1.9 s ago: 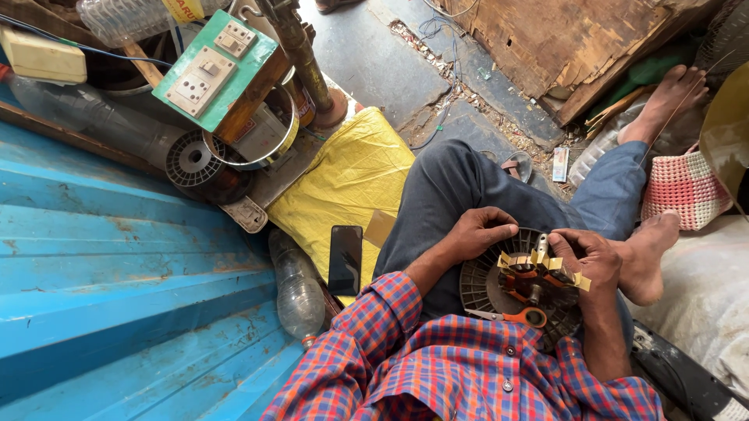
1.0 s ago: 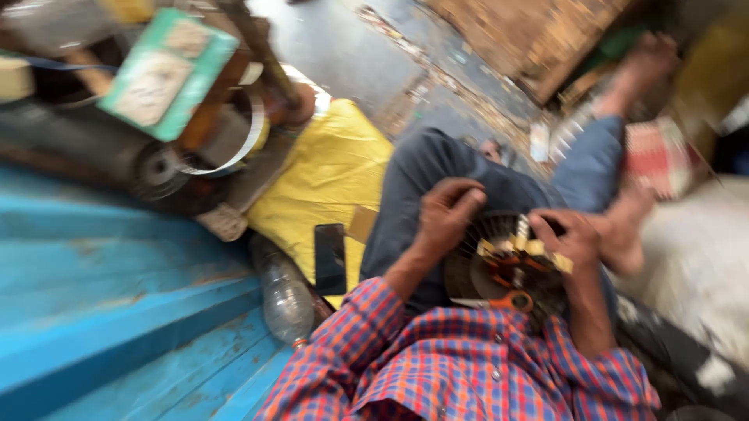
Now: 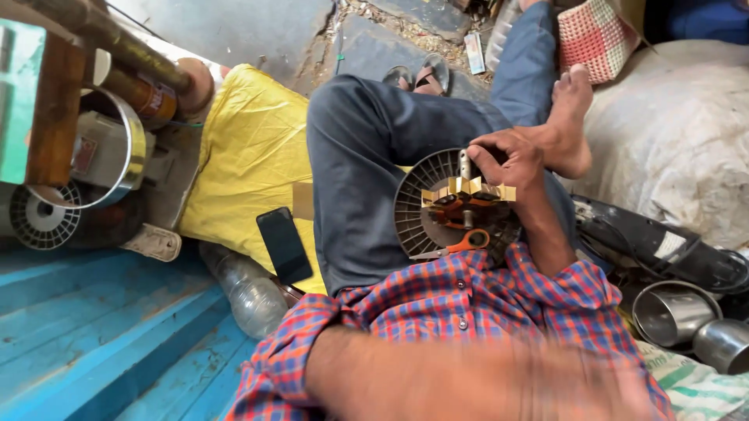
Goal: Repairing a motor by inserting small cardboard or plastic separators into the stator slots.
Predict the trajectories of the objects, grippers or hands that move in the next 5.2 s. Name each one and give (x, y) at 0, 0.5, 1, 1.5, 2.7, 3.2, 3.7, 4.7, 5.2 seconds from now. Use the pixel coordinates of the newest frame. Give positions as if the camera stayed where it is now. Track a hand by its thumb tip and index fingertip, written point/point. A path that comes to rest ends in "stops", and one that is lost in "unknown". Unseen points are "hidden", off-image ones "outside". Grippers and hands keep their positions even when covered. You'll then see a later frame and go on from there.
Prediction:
motor stator with yellow separators: (468, 199) (482, 199) (489, 206) (497, 208) (499, 211) (511, 201) (509, 198) (473, 200) (512, 209)
left hand: (530, 260)/(580, 225) (467, 205)/(470, 194) (479, 213)/(475, 202) (482, 221)/(499, 193) (502, 192)/(492, 181) (499, 229)/(517, 210) (494, 207)/(500, 193) (511, 151)/(494, 140) (514, 243)/(509, 226)
right hand: (470, 148)/(472, 144) (473, 152)/(474, 149) (521, 186)/(510, 163) (537, 220)/(536, 212) (515, 155)/(513, 159) (527, 194)/(533, 193) (529, 235)/(532, 228) (478, 184)/(496, 182) (601, 181)/(602, 179)

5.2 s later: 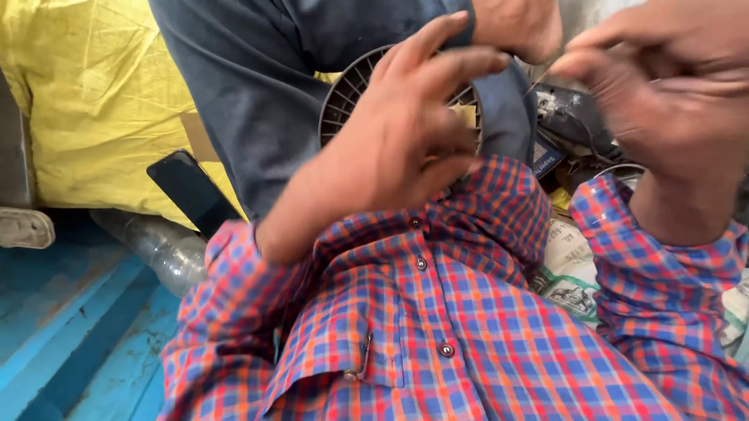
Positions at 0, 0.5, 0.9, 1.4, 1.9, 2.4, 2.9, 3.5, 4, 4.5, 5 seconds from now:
motor stator with yellow separators: (461, 119) (422, 125) (431, 111) (445, 109) (410, 120) (416, 124) (445, 110) (436, 114) (437, 118) (419, 110) (436, 101)
left hand: (466, 165)/(459, 144) (449, 64)/(428, 56) (437, 144)/(451, 122) (415, 121)/(434, 92) (396, 90)/(407, 77) (442, 66)/(430, 54) (455, 56)/(435, 51) (451, 76)/(435, 55) (438, 125)/(440, 109) (445, 150)/(462, 132) (409, 61)/(419, 44)

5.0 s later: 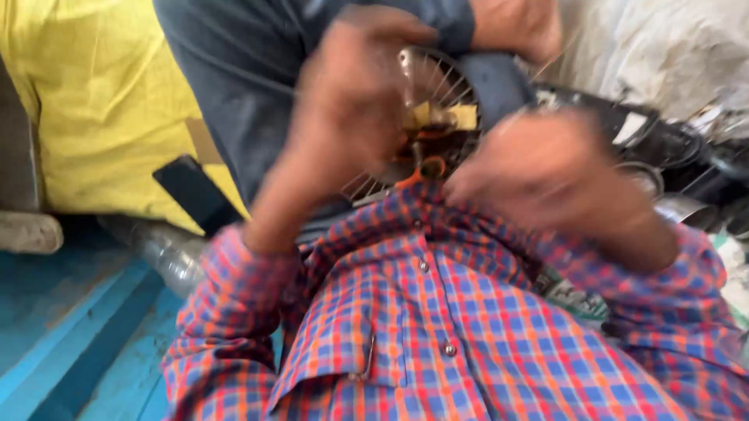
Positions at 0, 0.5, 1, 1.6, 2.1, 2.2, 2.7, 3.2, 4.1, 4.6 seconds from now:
motor stator with yellow separators: (427, 122) (396, 131) (410, 127) (428, 125) (417, 141) (431, 132) (400, 128) (412, 130) (436, 124) (411, 143)
left hand: (399, 86)/(408, 69) (399, 101)/(399, 88) (429, 59)/(415, 51) (416, 175)/(412, 171) (411, 108)/(415, 96) (419, 115)/(430, 98) (411, 98)/(409, 86) (433, 72)/(419, 61) (405, 132)/(415, 118) (423, 78)/(407, 65)
right hand: (466, 185)/(465, 176) (425, 164)/(438, 156) (413, 117)/(424, 115) (481, 127)/(483, 113) (435, 182)/(448, 178) (464, 195)/(475, 184) (435, 137)/(448, 136) (431, 81)/(444, 63) (465, 192)/(462, 186) (433, 52)/(432, 44)

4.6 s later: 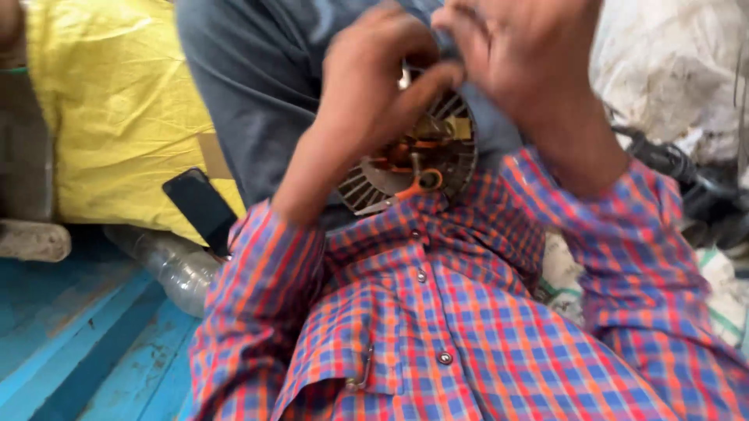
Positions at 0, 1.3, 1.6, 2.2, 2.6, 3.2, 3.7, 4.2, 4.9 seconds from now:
motor stator with yellow separators: (421, 137) (427, 129) (436, 133) (404, 133) (420, 122) (468, 117) (442, 125) (433, 108) (430, 113)
thin copper wire: hidden hidden hidden hidden (440, 95) (560, 148) (496, 108) (441, 74) (455, 87)
left hand: (436, 74)/(420, 60) (470, 50)/(447, 49) (437, 142)/(428, 117) (362, 77)/(363, 72) (403, 138)/(402, 127) (464, 159)/(471, 142) (467, 85)/(448, 70) (456, 104)/(447, 88) (430, 156)/(426, 149)
right hand: (446, 48)/(446, 41) (420, 108)/(430, 101) (476, 163)/(466, 158) (445, 191)/(449, 187) (456, 69)/(455, 64) (617, 130)/(615, 112) (418, 114)/(421, 106) (455, 49)/(457, 41) (467, 73)/(469, 66)

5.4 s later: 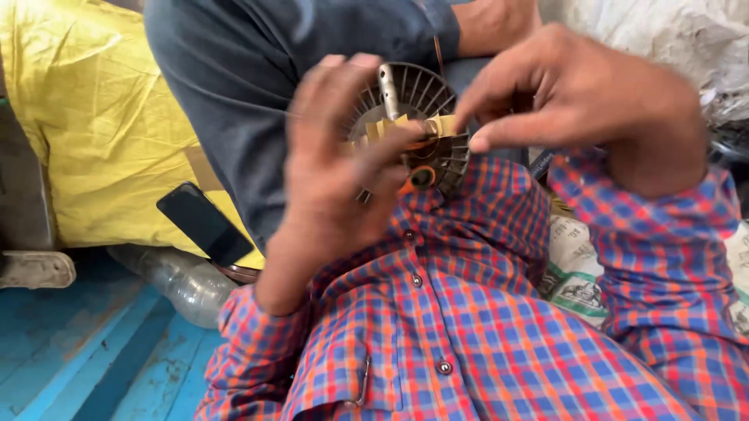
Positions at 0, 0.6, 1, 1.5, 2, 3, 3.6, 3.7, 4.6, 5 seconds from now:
motor stator with yellow separators: (407, 133) (422, 124) (413, 129) (405, 132) (387, 143) (405, 129) (410, 138) (405, 115) (410, 127) (381, 143)
thin copper wire: (431, 87) (425, 77) (419, 69) hidden hidden hidden hidden hidden hidden (409, 58)
left hand: (391, 159)/(405, 122) (419, 162)/(438, 141) (417, 112)/(414, 101) (406, 172)/(418, 139) (371, 107)/(372, 91) (400, 107)/(396, 95) (410, 104)/(401, 92) (420, 63)/(399, 54) (395, 142)/(402, 115) (222, 110)/(230, 99)
right hand: (489, 141)/(463, 116) (514, 164)/(513, 148) (430, 36)/(428, 42) (451, 97)/(454, 89) (441, 195)/(436, 185) (404, 62)/(405, 54) (416, 69)/(420, 61) (412, 71)/(420, 62) (449, 169)/(449, 165) (413, 5)/outside

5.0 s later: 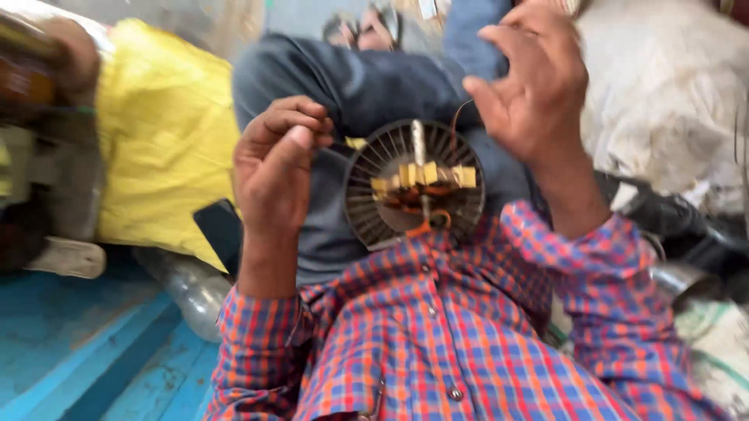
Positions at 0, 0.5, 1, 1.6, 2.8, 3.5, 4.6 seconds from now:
thin copper wire: (456, 115) hidden hidden hidden (449, 85) stops
left hand: (304, 134)/(312, 127) (212, 97)/(280, 54) (244, 113)/(309, 78) (301, 112)/(359, 96) (306, 118)/(357, 98) (321, 118)/(349, 107) (326, 122)/(351, 110)
right hand: (464, 76)/(476, 57) (549, 89)/(506, 74) (542, 113)/(504, 103) (514, 111)/(471, 111) (512, 113)/(467, 115) (469, 128)/(454, 120) (498, 105)/(510, 93)

